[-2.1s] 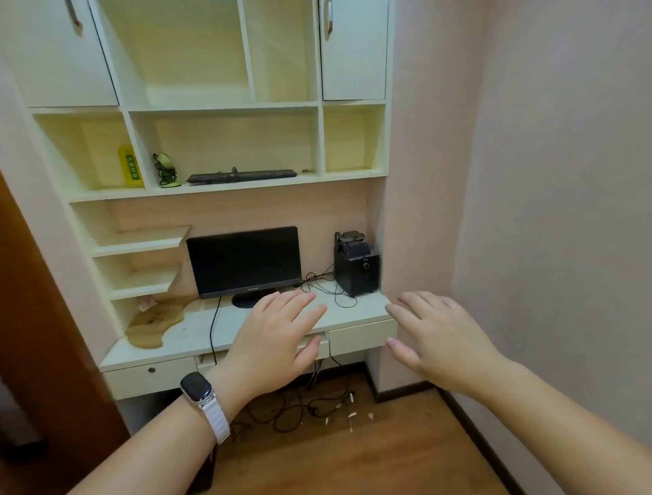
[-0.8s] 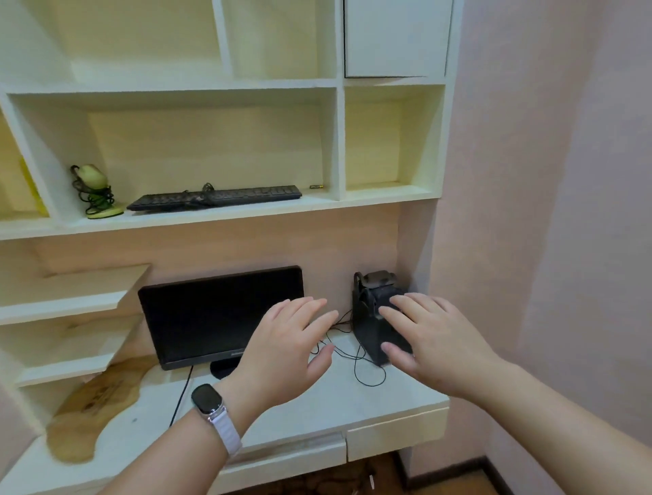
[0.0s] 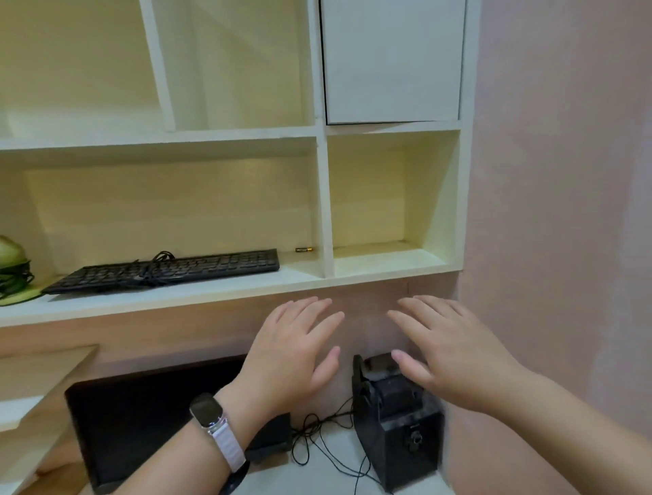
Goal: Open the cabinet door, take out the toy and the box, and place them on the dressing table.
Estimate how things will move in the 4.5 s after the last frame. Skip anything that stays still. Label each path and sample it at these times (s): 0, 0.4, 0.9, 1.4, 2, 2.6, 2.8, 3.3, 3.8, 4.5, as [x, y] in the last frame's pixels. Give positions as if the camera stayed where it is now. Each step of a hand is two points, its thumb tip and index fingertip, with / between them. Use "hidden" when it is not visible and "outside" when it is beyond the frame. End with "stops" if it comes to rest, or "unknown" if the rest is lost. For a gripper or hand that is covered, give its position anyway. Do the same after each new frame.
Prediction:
white cabinet door with metal handle: [393, 56] [393, 56] [393, 56] outside outside outside outside outside outside outside
white and purple toy bubble gun: hidden hidden hidden hidden [340, 98] [340, 98] [340, 98] [340, 98] [340, 98] [346, 84]
light blue box: hidden hidden hidden hidden hidden [403, 98] [403, 98] [403, 98] [403, 98] [389, 97]
left hand: [334, 350]/[336, 318] [315, 226]/[318, 203] [322, 155]/[322, 132] [325, 156]/[322, 127] [323, 156]/[323, 128] [344, 173]/[349, 140] [346, 169]/[352, 137] [345, 170]/[353, 139] [383, 79]/[380, 26] [375, 62]/[377, 52]
right hand: [398, 353]/[398, 320] [361, 248]/[368, 224] [339, 143]/[338, 115] [334, 124]/[325, 97] [347, 111]/[348, 95] [448, 77]/[457, 56] [540, 64]/[543, 53] [541, 84]/[560, 67] [405, 104]/[401, 75] [412, 98]/[410, 98]

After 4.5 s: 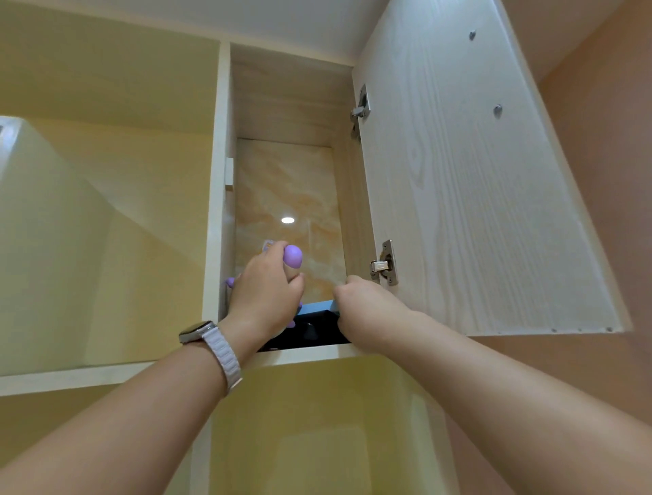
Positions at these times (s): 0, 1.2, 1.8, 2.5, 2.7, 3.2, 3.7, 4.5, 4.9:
white and purple toy bubble gun: [275, 286] [282, 274] [276, 323] outside hidden hidden hidden hidden hidden
light blue box: [319, 307] [367, 290] [385, 368] outside hidden hidden hidden hidden hidden
left hand: [297, 270]/[298, 261] [292, 268]/[298, 247] [266, 341]/[242, 291] outside outside unknown
right hand: [348, 309]/[345, 310] [375, 322]/[393, 305] [391, 425]/[420, 412] outside unknown

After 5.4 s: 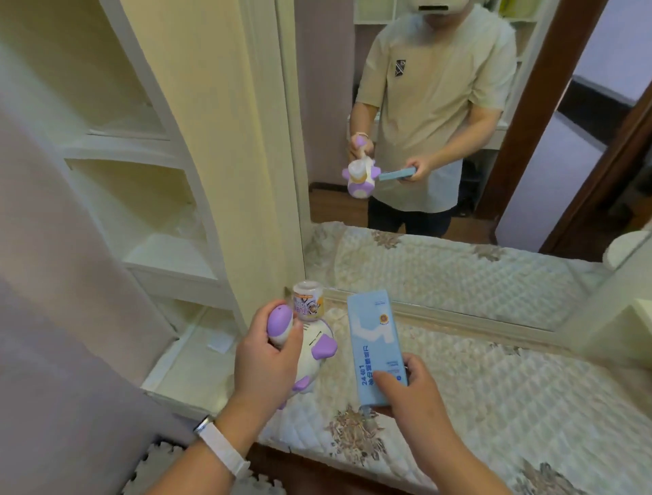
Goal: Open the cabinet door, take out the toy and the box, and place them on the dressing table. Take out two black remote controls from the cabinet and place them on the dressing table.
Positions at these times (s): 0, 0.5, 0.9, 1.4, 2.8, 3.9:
white and purple toy bubble gun: [310, 344] [338, 300] [323, 295] [315, 295] [344, 312] hidden
light blue box: [376, 348] [381, 318] [363, 323] [355, 325] [392, 318] hidden
left hand: [298, 322]/[291, 308] [317, 293]/[312, 282] [309, 296]/[301, 293] [300, 301]/[291, 297] [303, 408]/[280, 387] unknown
right hand: [377, 377]/[381, 365] [379, 334]/[381, 330] [362, 340]/[368, 336] [357, 337]/[362, 337] [340, 380]/[328, 356] unknown

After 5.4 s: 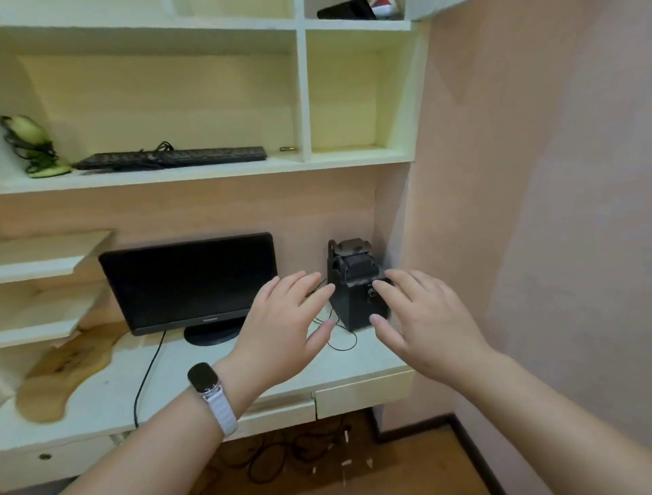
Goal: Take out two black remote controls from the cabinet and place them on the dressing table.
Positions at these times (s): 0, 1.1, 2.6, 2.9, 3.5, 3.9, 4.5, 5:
glossy rounded black remote control: hidden [314, 14] [347, 6] [338, 8] [324, 7] [323, 16] [333, 107] [359, 193]
flat rectangular black remote control: [348, 10] [348, 10] [373, 3] outside [379, 26] [374, 57] [377, 126] [401, 209]
left hand: [329, 321]/[327, 290] [335, 56]/[337, 35] [346, 16]/outside [348, 15]/[342, 5] [318, 13]/[313, 10] [308, 33]/[312, 26] [331, 126]/[332, 127] [361, 210]/[363, 207]
right hand: [379, 316]/[385, 290] [365, 56]/[372, 34] [381, 6]/[385, 2] [389, 19]/[400, 15] [378, 54]/[384, 50] [374, 83]/[379, 79] [372, 149]/[373, 142] [394, 230]/[396, 221]

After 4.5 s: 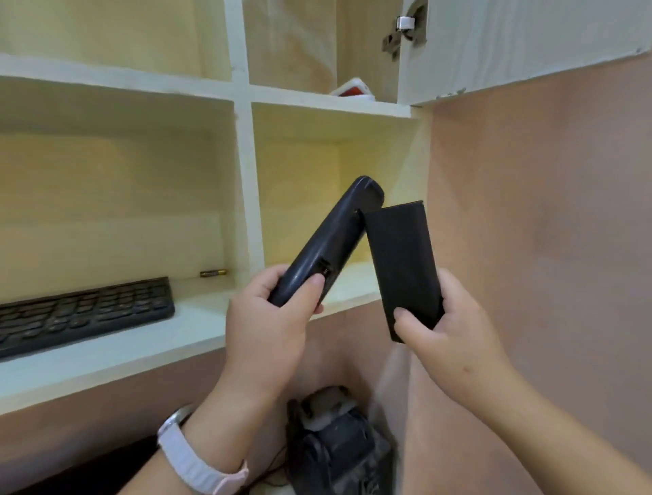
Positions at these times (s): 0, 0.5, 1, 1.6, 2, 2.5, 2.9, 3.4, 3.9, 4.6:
glossy rounded black remote control: [326, 245] [413, 414] outside hidden hidden hidden hidden hidden hidden hidden
flat rectangular black remote control: [404, 270] [528, 478] hidden hidden hidden hidden hidden hidden hidden hidden
left hand: [318, 276]/[321, 277] [402, 448]/[400, 434] unknown
right hand: [401, 312]/[405, 301] outside unknown

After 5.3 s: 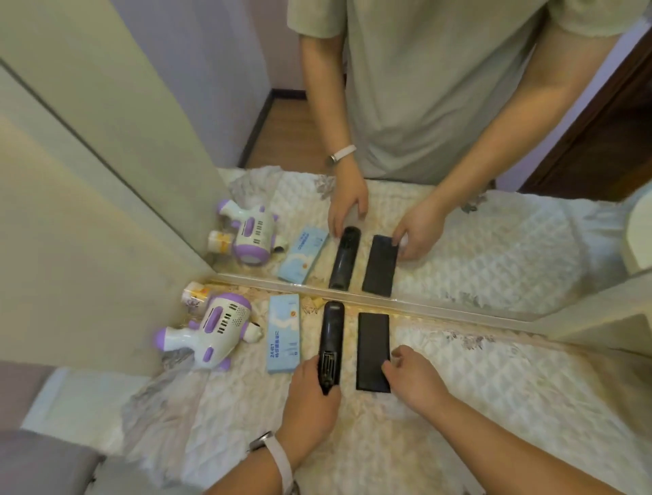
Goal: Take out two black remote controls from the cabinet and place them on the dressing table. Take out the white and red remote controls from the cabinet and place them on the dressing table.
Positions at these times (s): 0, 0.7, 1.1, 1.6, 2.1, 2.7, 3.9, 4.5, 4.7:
glossy rounded black remote control: [330, 345] [333, 314] [333, 314] hidden hidden hidden hidden hidden hidden
flat rectangular black remote control: [373, 352] [374, 331] [374, 331] hidden hidden hidden hidden hidden hidden
left hand: [337, 385]/[329, 359] outside/[229, 490] outside unknown
right hand: [386, 358]/[391, 353] outside/[295, 433] outside unknown

